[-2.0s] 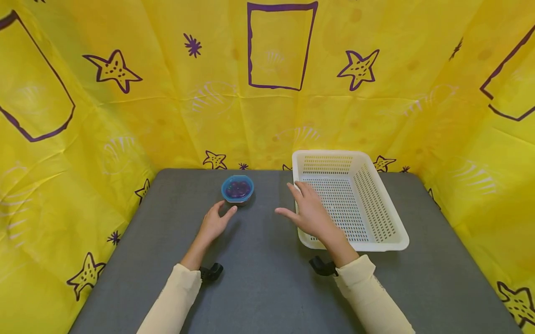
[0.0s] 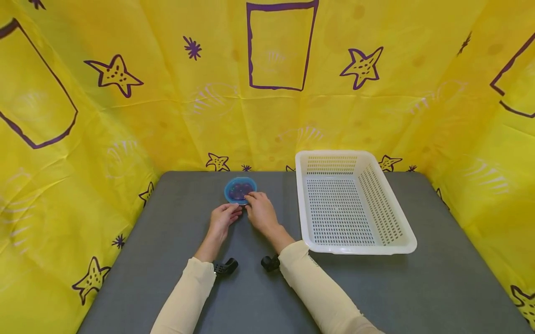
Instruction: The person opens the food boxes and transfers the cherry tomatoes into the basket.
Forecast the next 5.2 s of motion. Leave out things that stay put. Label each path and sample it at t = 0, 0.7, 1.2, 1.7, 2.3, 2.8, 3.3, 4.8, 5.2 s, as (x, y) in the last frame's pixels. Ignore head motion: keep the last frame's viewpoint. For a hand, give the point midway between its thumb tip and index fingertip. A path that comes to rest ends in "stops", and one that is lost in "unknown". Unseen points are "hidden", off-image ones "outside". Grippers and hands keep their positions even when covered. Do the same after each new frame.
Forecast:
right hand: (242, 201) (238, 205) (238, 206) (239, 206) (238, 209) (240, 208) (238, 208) (231, 189) (236, 195)

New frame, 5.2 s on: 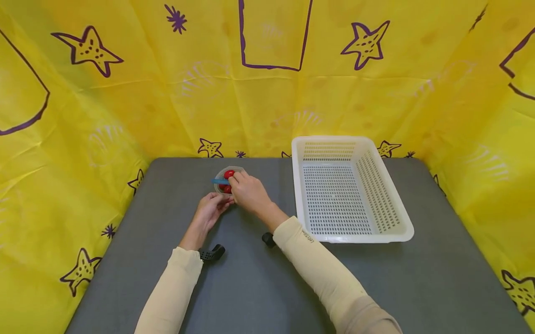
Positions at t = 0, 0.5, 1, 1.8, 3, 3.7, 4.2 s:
blue plastic lid: (225, 182) (224, 181) (223, 179) (222, 173) (245, 157) (257, 169) (259, 174)
right hand: (228, 184) (227, 183) (226, 178) (225, 168) (248, 145) (259, 157) (260, 160)

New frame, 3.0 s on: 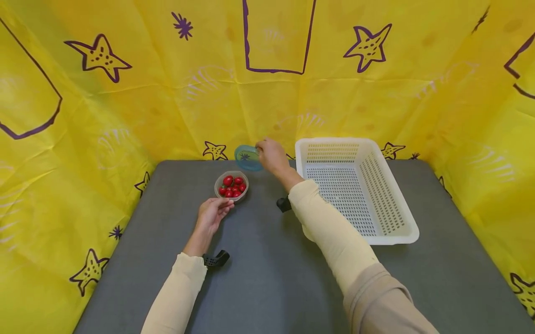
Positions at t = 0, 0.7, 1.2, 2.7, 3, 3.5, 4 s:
blue plastic lid: (249, 159) (261, 171) (263, 176) (264, 189) stops
right hand: (252, 147) (263, 159) (264, 162) (264, 176) (264, 177) (264, 172) (247, 164)

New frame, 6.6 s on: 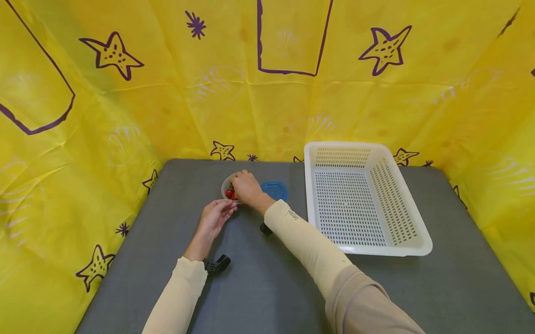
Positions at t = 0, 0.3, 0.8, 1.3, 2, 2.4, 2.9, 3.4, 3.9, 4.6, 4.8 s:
red cherry tomato: hidden hidden (233, 184) (234, 179) (240, 167) (251, 159) (281, 148) (312, 145) (325, 155) (319, 168) (319, 168)
right hand: (229, 188) (229, 185) (228, 184) (227, 180) (233, 171) (245, 162) (276, 150) (309, 146) (321, 155) (317, 170) (316, 169)

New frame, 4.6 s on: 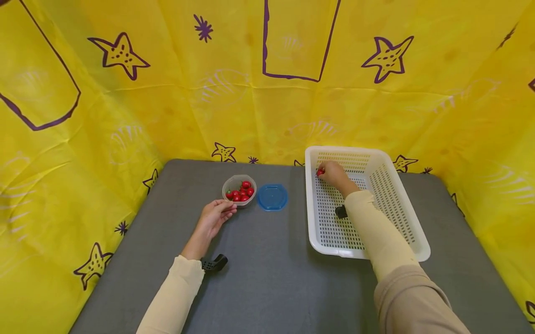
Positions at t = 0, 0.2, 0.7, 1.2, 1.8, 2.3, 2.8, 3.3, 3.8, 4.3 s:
right hand: (317, 174) (317, 173) (324, 167) (321, 155) (299, 151) (273, 153) (247, 162) (235, 172) (227, 185) (223, 192)

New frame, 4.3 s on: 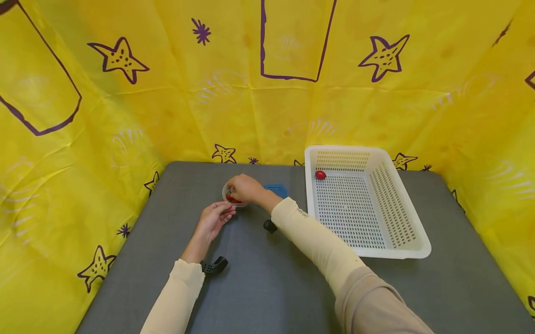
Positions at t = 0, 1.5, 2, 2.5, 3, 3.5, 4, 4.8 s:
red cherry tomato: (230, 197) (228, 186) (235, 175) (252, 167) (274, 157) (295, 151) (318, 149) (334, 163)
right hand: (224, 193) (220, 189) (227, 181) (244, 171) (265, 161) (288, 155) (311, 151) (331, 164)

